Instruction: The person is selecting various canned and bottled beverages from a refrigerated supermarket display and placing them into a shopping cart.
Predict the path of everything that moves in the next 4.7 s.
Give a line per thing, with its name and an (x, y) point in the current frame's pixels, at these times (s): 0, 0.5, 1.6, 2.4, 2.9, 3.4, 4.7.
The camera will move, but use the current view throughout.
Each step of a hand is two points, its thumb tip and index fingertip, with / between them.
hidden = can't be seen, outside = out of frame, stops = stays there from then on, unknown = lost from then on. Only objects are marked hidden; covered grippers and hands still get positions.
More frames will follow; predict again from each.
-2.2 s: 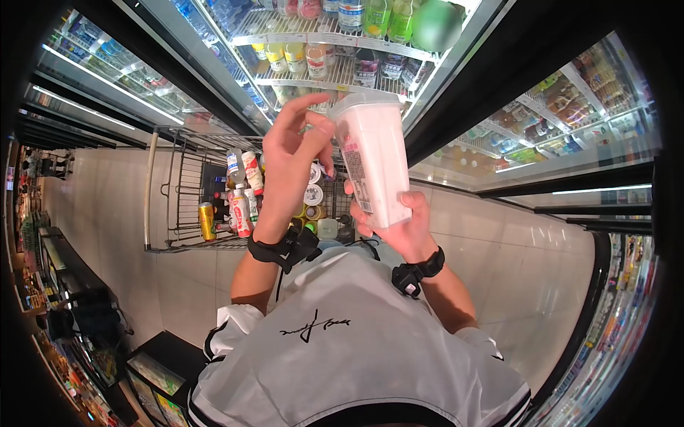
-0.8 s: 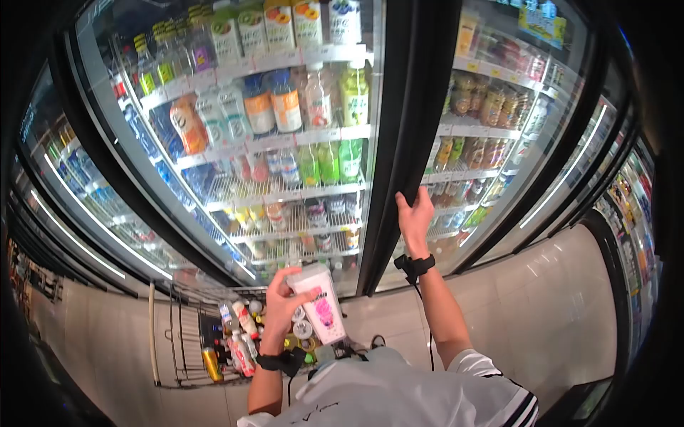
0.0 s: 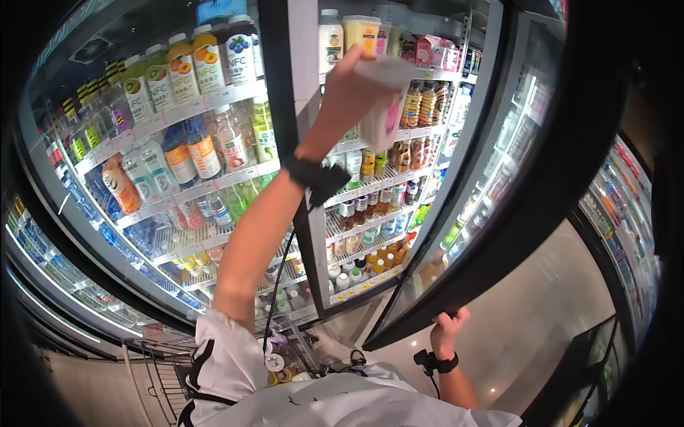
pink drink cup with clear lid: (383, 101) (410, 41) hidden hidden hidden hidden (395, 30)
pale green drink cup with clear lid: (303, 379) (303, 379) (303, 379) (306, 371) (303, 365) (246, 288) (431, 47)
glass fridge door with black frame: (502, 192) (536, 200) hidden (406, 284) (421, 285) (458, 249) (554, 212)
left hand: (396, 89)/(373, 65) (420, 34)/(416, 11) unknown
right hand: (438, 312)/(442, 311) (482, 327)/(489, 319) unknown

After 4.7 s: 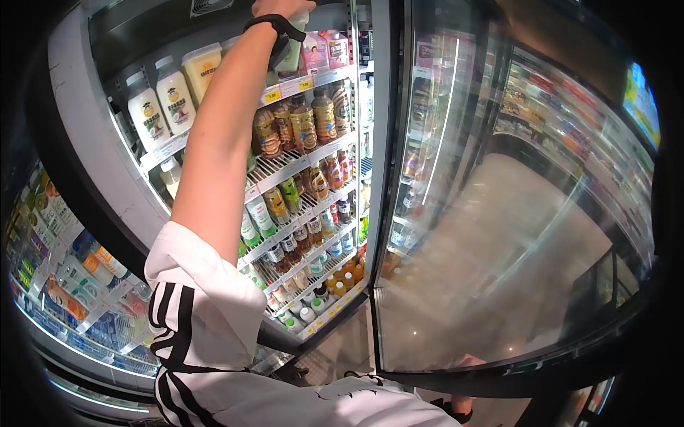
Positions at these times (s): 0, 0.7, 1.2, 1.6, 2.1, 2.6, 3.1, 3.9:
pale green drink cup with clear lid: (290, 51) (288, 60) (281, 66) hidden hidden hidden hidden hidden
glass fridge door with black frame: (513, 203) (510, 209) (500, 219) (459, 249) (240, 366) (216, 366) (209, 369) (199, 365)
left hand: (313, 3)/(283, 2) (291, 15)/(282, 13) (294, 26)/(285, 23) (307, 197)/(308, 193) (242, 411)/(247, 410) outside outside outside
right hand: (457, 367)/(459, 365) (467, 359)/(469, 360) (449, 365)/(454, 368) (420, 387)/(430, 379) (284, 357)/(285, 352) (231, 314)/(231, 308) (223, 342)/(217, 310) (250, 416)/(237, 397)

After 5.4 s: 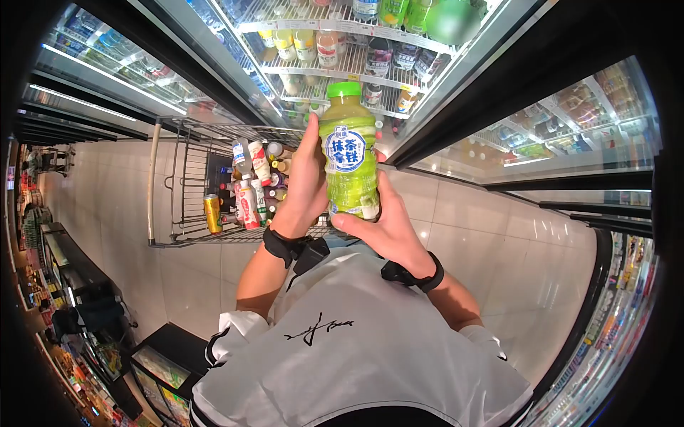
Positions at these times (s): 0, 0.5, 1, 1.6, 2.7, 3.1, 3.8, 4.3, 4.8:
green matcha latte bottle: (349, 153) (350, 162) (348, 168) (366, 171) (397, 141) (397, 154) (437, 83) hidden (620, 67)
glass fridge door with black frame: (529, 123) (529, 123) (529, 123) (529, 123) (529, 123) (529, 123) (585, 96) (624, 214) (616, 274)
left hand: (312, 111)/(364, 112) (329, 118)/(331, 110) (336, 131)/(352, 114) (342, 139)/(367, 116) (405, 119)/(393, 90) (416, 128)/(406, 94) (443, 86)/(430, 39) unknown
right hand: (337, 217)/(351, 167) (368, 206)/(347, 167) (382, 206)/(331, 188) (415, 203)/(341, 200) (380, 189)/(418, 151) (383, 200)/(399, 152) (554, 74)/(567, 75) (564, 262)/(570, 258) (559, 353)/(566, 350)

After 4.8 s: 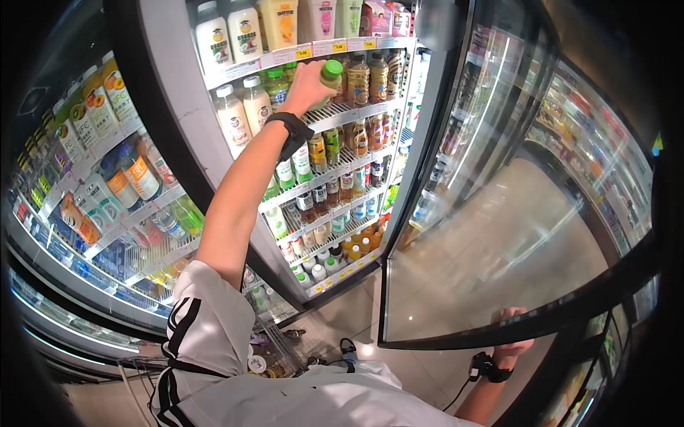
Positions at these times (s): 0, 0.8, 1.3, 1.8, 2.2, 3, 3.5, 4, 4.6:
green matcha latte bottle: (323, 85) (309, 97) (316, 88) hidden hidden hidden hidden hidden hidden
cafe latte bottle with brown cap: hidden hidden hidden hidden (257, 377) (267, 374) (198, 378) (204, 355) (194, 355)
glass fridge door with black frame: (513, 197) (507, 202) (502, 205) (404, 254) (296, 239) (316, 218) stops
left hand: (338, 92)/(333, 62) (314, 81)/(310, 63) (331, 98)/(328, 72) (256, 350)/(260, 347) (246, 390)/(248, 390) (269, 371)/(266, 372) (179, 384)/(173, 373) (177, 348)/(199, 330) (184, 347)/(168, 332)
right hand: (501, 339)/(512, 324) (526, 306)/(528, 310) (488, 324)/(499, 317) (367, 310)/(373, 292) (252, 221)/(253, 209) (266, 295)/(259, 274) (218, 381)/(203, 363) (211, 372)/(206, 361) (205, 372)/(202, 351)

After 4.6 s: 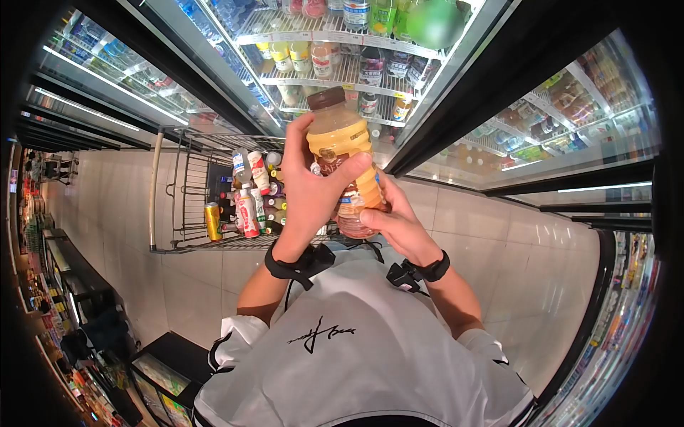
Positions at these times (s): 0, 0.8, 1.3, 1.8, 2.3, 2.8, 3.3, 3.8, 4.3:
cafe latte bottle with brown cap: (347, 165) (356, 163) (413, 178) (401, 191) (405, 208) (414, 213) (382, 182) (386, 212) (398, 205)
left hand: (359, 150)/(327, 113) (334, 154)/(329, 106) (378, 202)/(355, 135) (395, 199)/(384, 147) (403, 213)/(397, 153) (417, 217)/(414, 152) (353, 200)/(346, 148) (394, 212)/(400, 175) (402, 214)/(410, 180)
right hand: (362, 202)/(353, 164) (369, 214)/(374, 163) (413, 224)/(531, 124) (375, 241)/(505, 133) (378, 244)/(510, 161) (387, 257)/(475, 185) (385, 217)/(473, 155) (359, 242)/(428, 185) (365, 236)/(455, 151)

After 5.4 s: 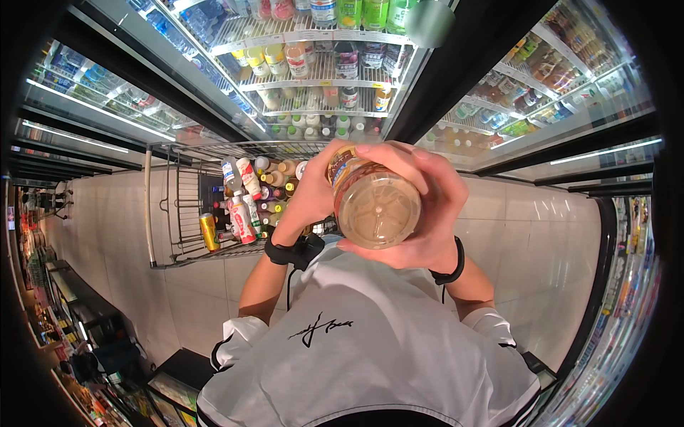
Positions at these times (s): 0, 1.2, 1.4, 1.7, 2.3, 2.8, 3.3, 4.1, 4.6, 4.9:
cafe latte bottle with brown cap: (371, 197) (322, 163) (326, 163) (334, 166) (337, 142) (335, 135) (336, 131) (334, 139) (342, 144) (331, 142)
left hand: (373, 185)/(362, 151) (239, 133)/(244, 81) (241, 123)/(261, 70) (254, 110)/(286, 66) (278, 88)/(292, 52) (309, 116)/(299, 54) (292, 127)/(341, 81) (343, 116)/(313, 82) (302, 123)/(346, 81) (332, 111)/(313, 86)
right hand: (344, 241)/(416, 149) (344, 221)/(385, 161) (343, 231)/(391, 180) (354, 228)/(399, 189) (380, 210)/(351, 164) (346, 207)/(338, 165) (332, 211)/(359, 151) (353, 169)/(334, 142) (400, 152)/(319, 184) (353, 161)/(319, 163)

